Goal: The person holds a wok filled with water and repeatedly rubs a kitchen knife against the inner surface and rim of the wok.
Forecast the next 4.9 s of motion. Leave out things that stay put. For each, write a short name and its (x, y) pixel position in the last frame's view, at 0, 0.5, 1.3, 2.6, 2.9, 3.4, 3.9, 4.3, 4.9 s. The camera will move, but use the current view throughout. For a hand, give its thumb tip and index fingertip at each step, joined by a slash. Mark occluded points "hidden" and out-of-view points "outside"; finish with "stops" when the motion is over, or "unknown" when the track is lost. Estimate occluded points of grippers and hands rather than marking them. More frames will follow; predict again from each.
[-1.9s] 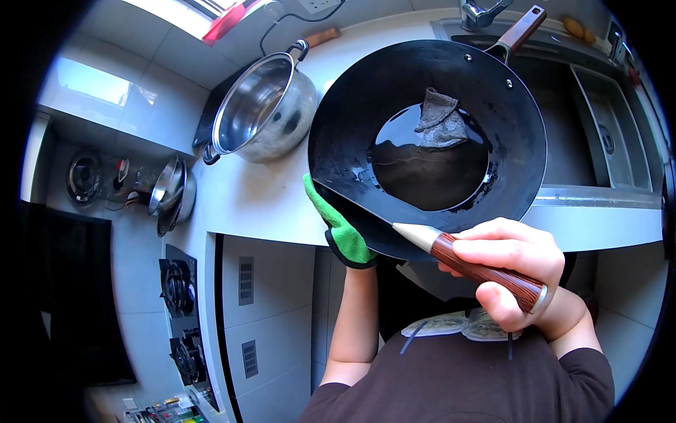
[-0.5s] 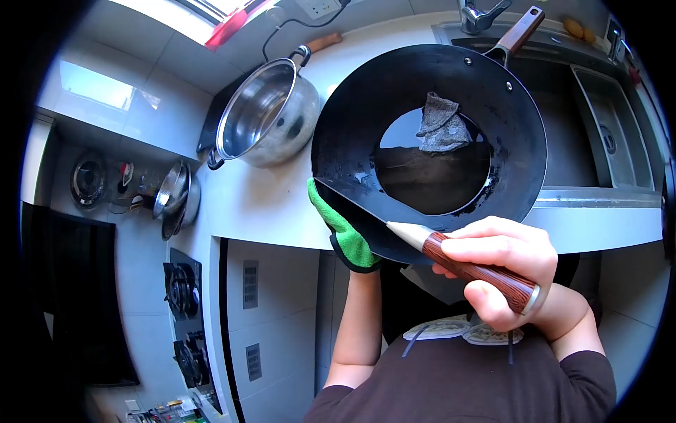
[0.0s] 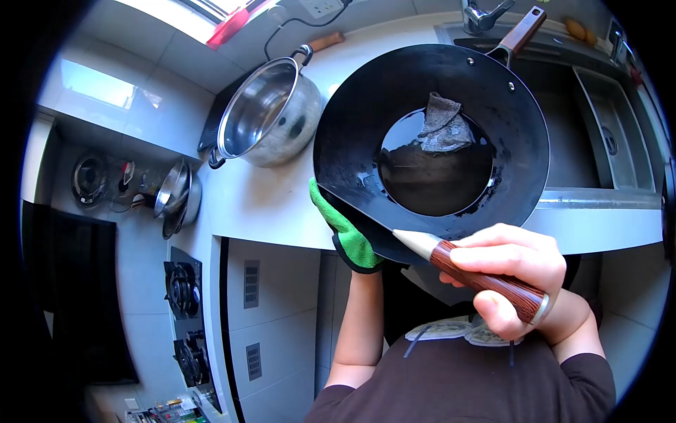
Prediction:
black wok with wooden handle: (432, 153) (432, 154) (432, 153) (432, 154) (434, 155) (430, 140) (433, 155) stops
cleaver with wooden handle: (407, 238) (409, 244) (406, 237) (409, 237) (405, 235) (399, 230) (479, 211) (463, 167) (422, 213)
green cloth with black trim: (345, 235) (346, 235) (345, 234) (346, 233) (345, 229) (330, 196) (353, 218) (349, 212) (343, 217)
left hand: (366, 197)/(316, 182) (364, 196)/(313, 181) (368, 197)/(317, 181) (366, 204)/(319, 175) (354, 205)/(320, 172) (331, 197)/(353, 185) (366, 218)/(351, 171) (351, 210)/(354, 180) (335, 235)/(356, 178)
right hand: (468, 302)/(454, 251) (467, 312)/(457, 260) (461, 301)/(450, 252) (485, 297)/(462, 255) (473, 290)/(452, 248) (417, 290)/(417, 243) (512, 232)/(531, 207) (507, 195)/(487, 177) (481, 252)/(445, 213)

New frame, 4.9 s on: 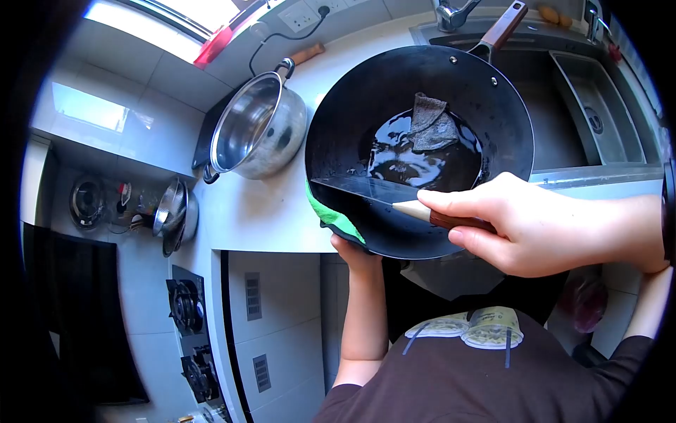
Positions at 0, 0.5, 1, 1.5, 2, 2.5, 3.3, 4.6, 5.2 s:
cleaver with wooden handle: (401, 204) (401, 213) (401, 215) (392, 208) (386, 210) (397, 235) (483, 120) (426, 142) (401, 150)
gray scouring cloth: (432, 124) (432, 124) (432, 124) (432, 124) (432, 124) (432, 124) (431, 140) (356, 150) (325, 151)
right hand: (463, 236)/(425, 202) (462, 248)/(421, 209) (466, 250)/(424, 211) (449, 244)/(423, 219) (441, 245)/(407, 204) (457, 275)/(420, 230) (542, 143)/(514, 128) (494, 179)/(457, 158) (458, 183)/(428, 154)

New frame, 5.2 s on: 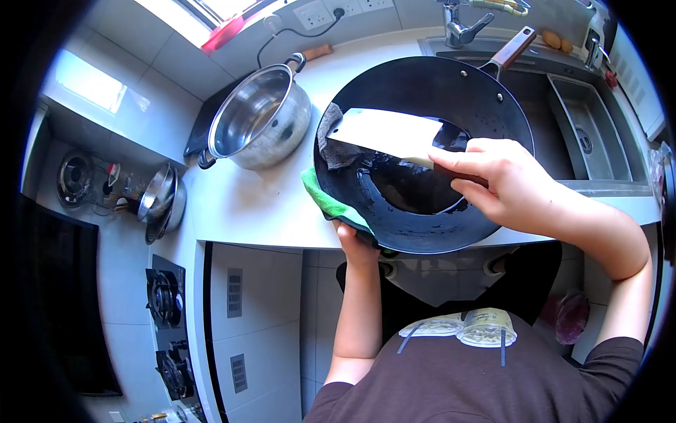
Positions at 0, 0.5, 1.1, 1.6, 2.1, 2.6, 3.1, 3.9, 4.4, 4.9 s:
cleaver with wooden handle: (414, 146) (409, 182) (400, 159) (417, 171) (449, 149) (421, 154) (418, 176) (489, 150) (457, 176) (416, 186)
green cloth with black trim: (335, 207) (336, 209) (334, 207) (334, 206) (334, 205) (335, 207) (334, 208) (336, 220) (332, 231) (327, 209)
gray scouring cloth: (336, 143) (320, 135) (343, 155) (349, 172) (373, 161) (352, 152) (332, 171) (411, 153) (384, 161) (406, 160)
left hand: (328, 223)/(345, 182) (334, 226)/(339, 181) (330, 218)/(346, 181) (330, 218)/(341, 181) (332, 217)/(343, 184) (331, 217)/(346, 183) (330, 223)/(344, 181) (358, 203)/(335, 171) (371, 183)/(341, 161) (327, 217)/(340, 178)
right hand: (465, 181)/(439, 152) (476, 220)/(442, 189) (451, 186)/(428, 159) (482, 204)/(450, 169) (507, 186)/(480, 159) (470, 190)/(444, 164) (479, 214)/(447, 185) (550, 183)/(519, 166) (516, 202)/(489, 182) (471, 215)/(441, 196)

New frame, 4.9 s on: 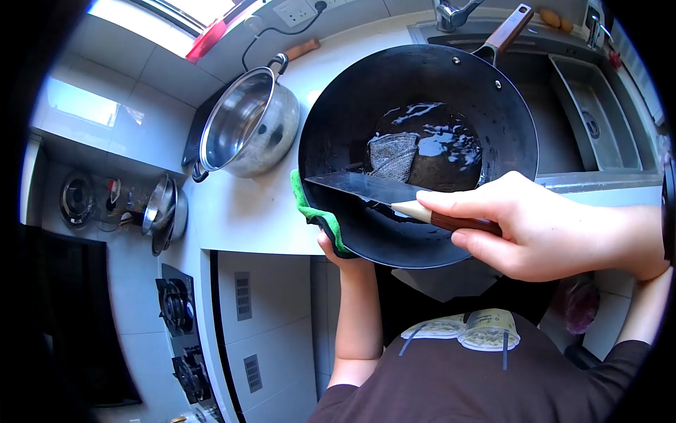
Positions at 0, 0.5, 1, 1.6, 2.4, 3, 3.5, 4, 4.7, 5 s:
cleaver with wooden handle: (399, 203) (402, 225) (381, 201) (390, 226) (396, 245) (396, 245) (382, 206) (404, 194) (491, 174) (451, 208)
gray scouring cloth: (393, 157) (393, 157) (393, 157) (393, 157) (393, 157) (393, 157) (393, 157) (393, 157) (401, 188) (361, 210)
left hand: (318, 227)/(331, 183) (318, 237)/(333, 187) (310, 247)/(337, 191) (312, 242)/(337, 192) (319, 237)/(333, 193) (322, 242)/(331, 193) (325, 232)/(339, 190) (331, 228)/(338, 189) (314, 239)/(327, 197) (330, 236)/(326, 191)
right hand: (462, 234)/(428, 213) (472, 265)/(428, 221) (448, 250)/(423, 216) (443, 266)/(420, 241) (459, 280)/(416, 234) (464, 288)/(419, 242) (448, 246)/(407, 204) (464, 221)/(426, 187) (566, 205)/(533, 190) (528, 231)/(492, 212)

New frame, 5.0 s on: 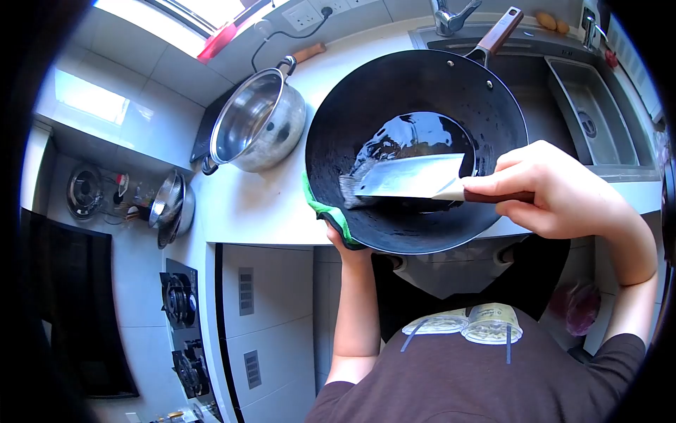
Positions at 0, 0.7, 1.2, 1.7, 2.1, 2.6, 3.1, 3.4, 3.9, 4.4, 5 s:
cleaver with wooden handle: (438, 184) (414, 137) (407, 145) (454, 145) (449, 171) (423, 162) (387, 206) (394, 232) (388, 220) (385, 214) (374, 201)
gray scouring cloth: (357, 186) (340, 132) (332, 138) (395, 134) (420, 126) stops
left hand: (331, 220)/(329, 182) (330, 222)/(331, 185) (327, 223)/(332, 184) (331, 213)/(330, 193) (340, 221)/(328, 184) (323, 222)/(329, 181) (315, 221)/(328, 181) (333, 224)/(332, 193) (324, 238)/(341, 195) (325, 238)/(341, 193) (333, 222)/(341, 194)
right hand: (512, 204)/(476, 187) (460, 173)/(433, 149) (468, 181)/(438, 156) (508, 179)/(476, 154) (507, 199)/(483, 185) (463, 203)/(448, 163) (437, 257)/(415, 229) (441, 286)/(427, 260) (438, 280)/(426, 251) (433, 272)/(422, 243) (427, 274)/(411, 243)

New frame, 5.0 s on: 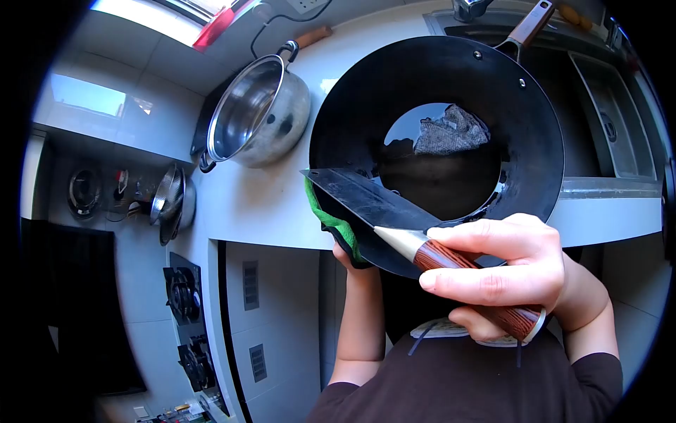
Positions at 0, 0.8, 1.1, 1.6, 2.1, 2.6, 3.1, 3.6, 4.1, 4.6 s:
cleaver with wooden handle: (393, 235) (468, 168) (471, 184) (476, 168) (470, 173) (427, 246) (419, 234) (417, 231) (417, 194) (405, 200)
green cloth with black trim: (331, 222) (336, 214) (336, 211) (335, 211) (331, 211) (338, 230) (340, 236) (339, 237) (322, 209) (322, 208)
left hand: (341, 226)/(349, 196) (324, 224)/(340, 179) (321, 222)/(337, 174) (323, 220)/(336, 173) (321, 219)/(341, 175) (329, 230)/(342, 195) (321, 242)/(345, 200) (320, 249)/(339, 200) (338, 225)/(336, 183) (341, 222)/(337, 174)
right hand: (449, 322)/(435, 292) (545, 203)/(536, 182) (504, 186)/(494, 155) (522, 191)/(503, 166) (523, 195)/(502, 161) (498, 285)/(463, 232) (486, 276)/(454, 223) (496, 277)/(451, 223) (498, 236)/(477, 204) (477, 243)/(439, 192)

